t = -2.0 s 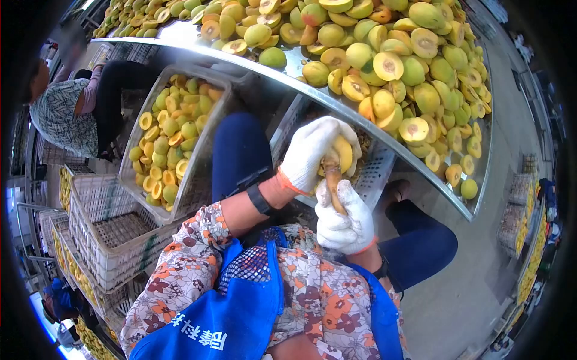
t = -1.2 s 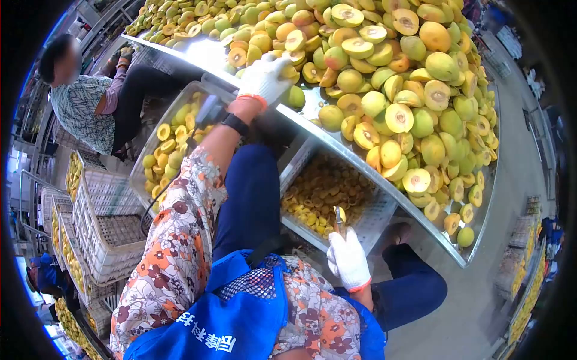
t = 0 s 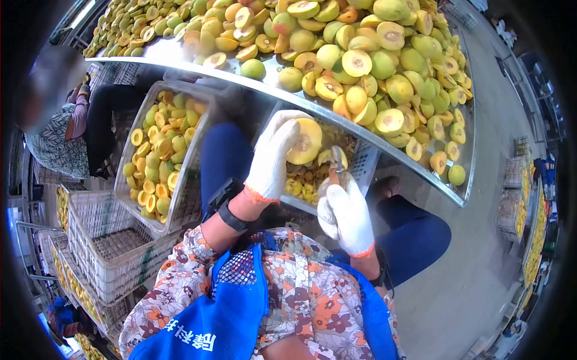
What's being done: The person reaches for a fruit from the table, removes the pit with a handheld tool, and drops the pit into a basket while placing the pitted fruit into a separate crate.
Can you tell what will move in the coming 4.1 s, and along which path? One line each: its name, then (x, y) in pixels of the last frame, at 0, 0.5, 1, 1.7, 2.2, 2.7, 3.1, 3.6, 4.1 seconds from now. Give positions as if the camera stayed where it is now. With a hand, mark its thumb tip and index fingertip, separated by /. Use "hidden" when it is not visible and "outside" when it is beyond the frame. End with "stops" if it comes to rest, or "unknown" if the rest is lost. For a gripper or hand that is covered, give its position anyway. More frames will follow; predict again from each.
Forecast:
wooden-handled pitting tool: (337, 171) (326, 174) (331, 172) (332, 180) (333, 181) (333, 182) (331, 178) (329, 180) (321, 174)
yellow-green peach half: (303, 141) (312, 149) (316, 147) (325, 151) stops
left hand: (291, 124)/(305, 121) (306, 137)/(316, 128) (312, 140)/(321, 128) (319, 149)/(323, 130) (325, 152)/(331, 134) (328, 146)/(335, 142) (330, 150)/(337, 148) (333, 148)/(333, 149) (320, 141)/(331, 144)
right hand: (326, 195)/(324, 186) (317, 197)/(312, 183) (322, 188)/(318, 182) (319, 199)/(319, 182) (314, 207)/(316, 188) (319, 194)/(317, 182) (328, 188)/(323, 195) (327, 188)/(323, 196) (323, 185)/(315, 195)

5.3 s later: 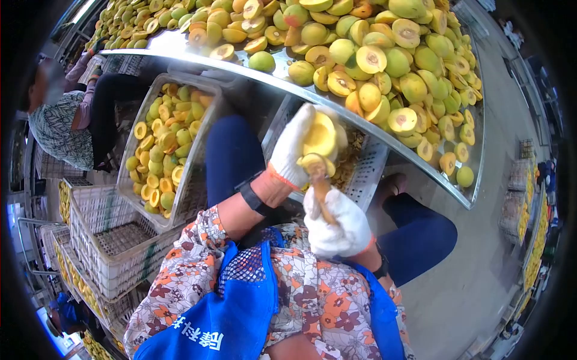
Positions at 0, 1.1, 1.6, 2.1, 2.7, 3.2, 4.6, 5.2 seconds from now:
wooden-handled pitting tool: (321, 187) (334, 179) (347, 185) (358, 166) (354, 159) (353, 169) (341, 183) (346, 183)
green peach half: (261, 62) (281, 55) (279, 42) (327, 140) (325, 144) (333, 153) (331, 164) (336, 167)
left hand: (304, 110)/(331, 121) (286, 63)/(274, 49) (287, 55)/(272, 36) (313, 131)/(331, 120) (313, 134)/(329, 128) (316, 144)/(334, 136) (324, 149)/(330, 146) (324, 157)/(332, 144)
right hand: (332, 190)/(313, 209) (327, 190)/(326, 194) (337, 198)/(338, 203) (349, 185)/(340, 181) (346, 175)/(342, 171) (348, 178)/(344, 174) (333, 207)/(334, 194) (336, 198)/(353, 189)

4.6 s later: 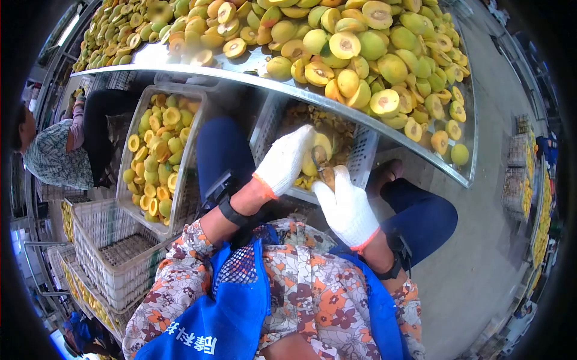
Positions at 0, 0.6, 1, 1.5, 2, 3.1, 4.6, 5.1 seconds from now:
wooden-handled pitting tool: (325, 171) (330, 171) (335, 174) (326, 172) (338, 173) (336, 197) (322, 169) (319, 164)
green peach half: (316, 154) (321, 156) (323, 153) (314, 154) (335, 155) (339, 165) (254, 121) hidden
left hand: (306, 139)/(313, 136) (307, 147)/(316, 134) (312, 151)/(320, 141) (319, 129)/(321, 148) (339, 142)/(348, 146) (336, 146)/(344, 151) (225, 102)/(254, 105) (230, 80)/(224, 65)
right hand: (320, 196)/(320, 183) (321, 187)/(338, 176) (321, 191)/(335, 183) (322, 182)/(333, 175) (332, 183)/(324, 183) (341, 193)/(334, 212) (333, 174)/(319, 189) (319, 176)/(318, 185)

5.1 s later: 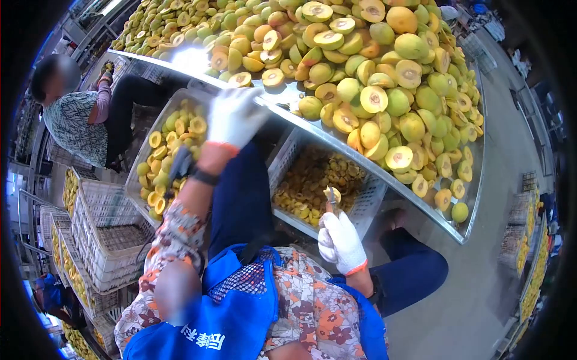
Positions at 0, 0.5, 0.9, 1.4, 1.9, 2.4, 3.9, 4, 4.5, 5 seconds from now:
wooden-handled pitting tool: (331, 205) (346, 207) (348, 195) (343, 193) (354, 191) (346, 201) (327, 210) (324, 215) (314, 222) (319, 209)
olive-yellow peach half: (310, 107) (311, 97) (321, 172) (323, 192) (324, 193) (322, 188) (323, 183) (323, 185) (313, 201) (200, 156)
left hand: (266, 110)/(263, 95) (315, 113)/(311, 89) (308, 160)/(334, 160) (317, 185)/(334, 176) (316, 185)/(336, 179) (314, 180)/(334, 173) (334, 187)/(334, 180) (333, 186)/(335, 186) (326, 199)/(335, 199) (196, 146)/(200, 145)
right hand: (328, 216)/(326, 223) (338, 218)/(338, 219) (341, 206)/(336, 207) (326, 223)/(330, 204) (344, 207)/(338, 208) (330, 226)/(333, 210) (324, 213)/(319, 216) (327, 216)/(317, 224) (330, 217)/(308, 232) (331, 217)/(315, 230)

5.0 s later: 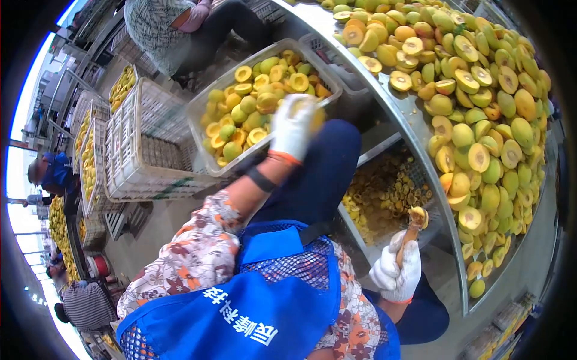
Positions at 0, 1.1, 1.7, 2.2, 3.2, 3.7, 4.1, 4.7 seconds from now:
wooden-handled pitting tool: (410, 234) (412, 232) (424, 232) (414, 231) (408, 233) (400, 238) hidden hidden
split orange-yellow peach half: (445, 159) (445, 159) (423, 165) (406, 201) (391, 210) (389, 218) (424, 215) (412, 211)
left hand: (311, 106)/(314, 106) (409, 105)/(416, 91) (440, 151)/(443, 166) (427, 192)/(426, 198) (412, 193)/(416, 205) (408, 216)/(410, 214) (427, 227)/(432, 198) (411, 221)/(404, 211)
right hand: (416, 246)/(397, 251) (407, 242)/(400, 244) (408, 241)/(410, 234) (400, 243)/(403, 231) (394, 247)/(398, 238) (385, 254)/(389, 240) (416, 236)/(414, 225) (390, 246)/(373, 248)

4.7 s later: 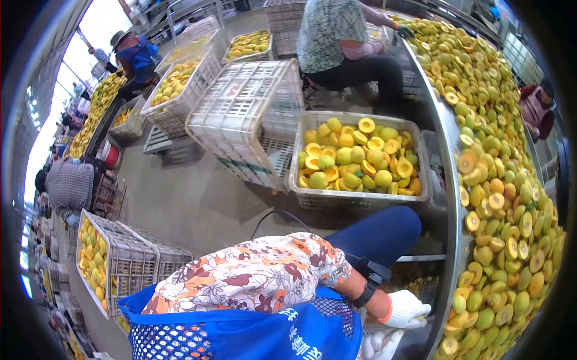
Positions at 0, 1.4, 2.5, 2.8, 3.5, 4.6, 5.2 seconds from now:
wooden-handled pitting tool: hidden (416, 321) (418, 334) (438, 329) (423, 330) (411, 333) (413, 334)
split orange-yellow peach half: (420, 318) (385, 193) hidden hidden hidden hidden hidden
pale yellow-green peach half: hidden hidden (481, 258) (451, 307) (435, 317) (424, 325) (424, 328)
left hand: (423, 323)/(420, 315) (382, 191)/(386, 185) (481, 267)/(488, 256) (456, 306)/(463, 298) (441, 320)/(449, 318) (436, 326)/(432, 326) (443, 325)/(436, 334)
right hand: (400, 333)/(390, 328) (418, 331)/(402, 327) (411, 337)/(407, 336) (423, 329)/(431, 326) (412, 332)/(419, 327) (408, 338)/(403, 332) (417, 339)/(406, 335)

